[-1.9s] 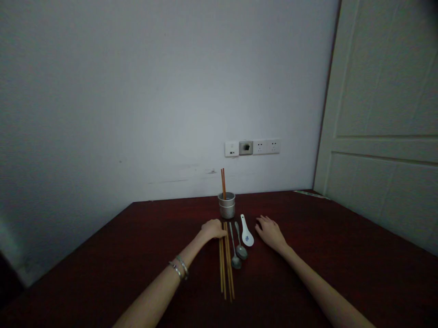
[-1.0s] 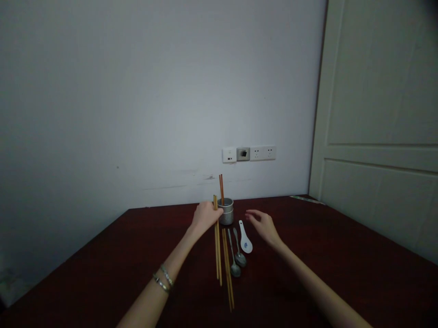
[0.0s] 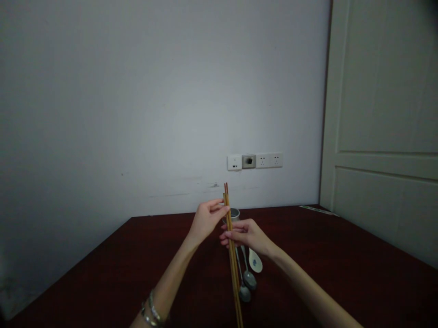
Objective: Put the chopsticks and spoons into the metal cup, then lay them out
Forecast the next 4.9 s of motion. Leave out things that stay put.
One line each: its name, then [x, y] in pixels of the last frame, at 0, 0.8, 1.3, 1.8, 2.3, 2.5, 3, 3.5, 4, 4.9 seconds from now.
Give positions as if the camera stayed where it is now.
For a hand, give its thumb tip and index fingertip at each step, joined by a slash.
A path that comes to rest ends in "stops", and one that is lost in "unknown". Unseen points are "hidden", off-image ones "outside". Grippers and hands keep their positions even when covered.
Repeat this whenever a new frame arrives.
left hand: [230, 207]/[227, 201] [230, 210]/[230, 208] [231, 210]/[230, 208] [231, 211]/[230, 212] [235, 215]/[238, 211] [236, 216]/[239, 213] [235, 217]/[238, 212] [236, 219]/[238, 215] [235, 220]/[238, 214] [233, 210]/[232, 210]
right hand: [228, 234]/[222, 231] [229, 235]/[221, 232] [228, 236]/[221, 233] [232, 234]/[224, 225] [236, 208]/[232, 197] [235, 209]/[231, 199] [234, 210]/[230, 204] [233, 212]/[229, 205] [232, 209]/[228, 206] [228, 235]/[225, 232]

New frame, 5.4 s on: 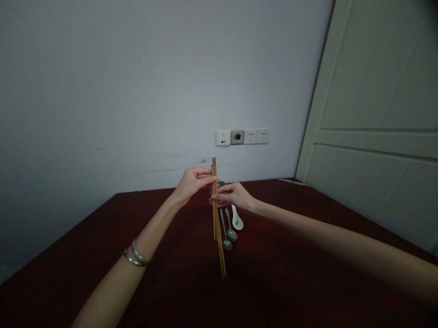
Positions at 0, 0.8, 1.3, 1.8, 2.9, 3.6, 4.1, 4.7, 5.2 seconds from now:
pair of light wooden chopsticks: [215, 202] [217, 158] [216, 166] [214, 171] stops
left hand: [217, 178]/[218, 176] [185, 199]/[187, 200] [185, 199]/[188, 200] [185, 199]/[188, 201] [185, 199]/[188, 200] [184, 200]/[187, 201] [184, 200]/[187, 201] [185, 200]/[188, 202] [203, 207]/[200, 209]
right hand: [214, 198]/[211, 199] [218, 156]/[219, 158] [219, 168]/[219, 169] [216, 172]/[217, 174] [216, 178]/[216, 178] [215, 178]/[217, 177] [233, 191]/[233, 184] [244, 218]/[242, 212] unknown

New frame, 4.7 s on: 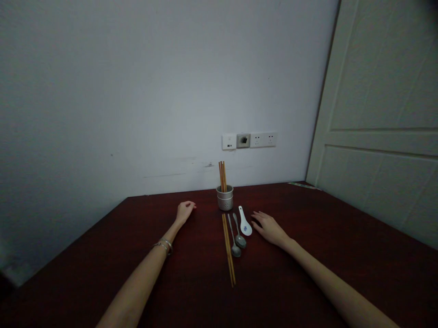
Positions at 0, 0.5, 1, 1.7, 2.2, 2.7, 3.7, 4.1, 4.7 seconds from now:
pair of light wooden chopsticks: [228, 248] [228, 248] [228, 248] [229, 247] [222, 226] [221, 211] [227, 208] stops
left hand: [193, 204]/[196, 205] [211, 211]/[208, 213] [228, 223]/[221, 224] [229, 224]/[225, 223] [222, 197]/[218, 202] [221, 188]/[216, 192] [229, 180]/[230, 181] stops

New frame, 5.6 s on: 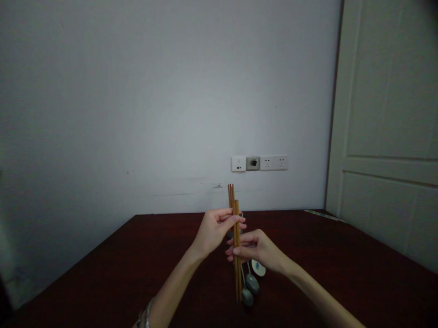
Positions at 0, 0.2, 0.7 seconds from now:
right hand: [235, 252]/[228, 248] [235, 252]/[227, 248] [253, 207]/[245, 204]

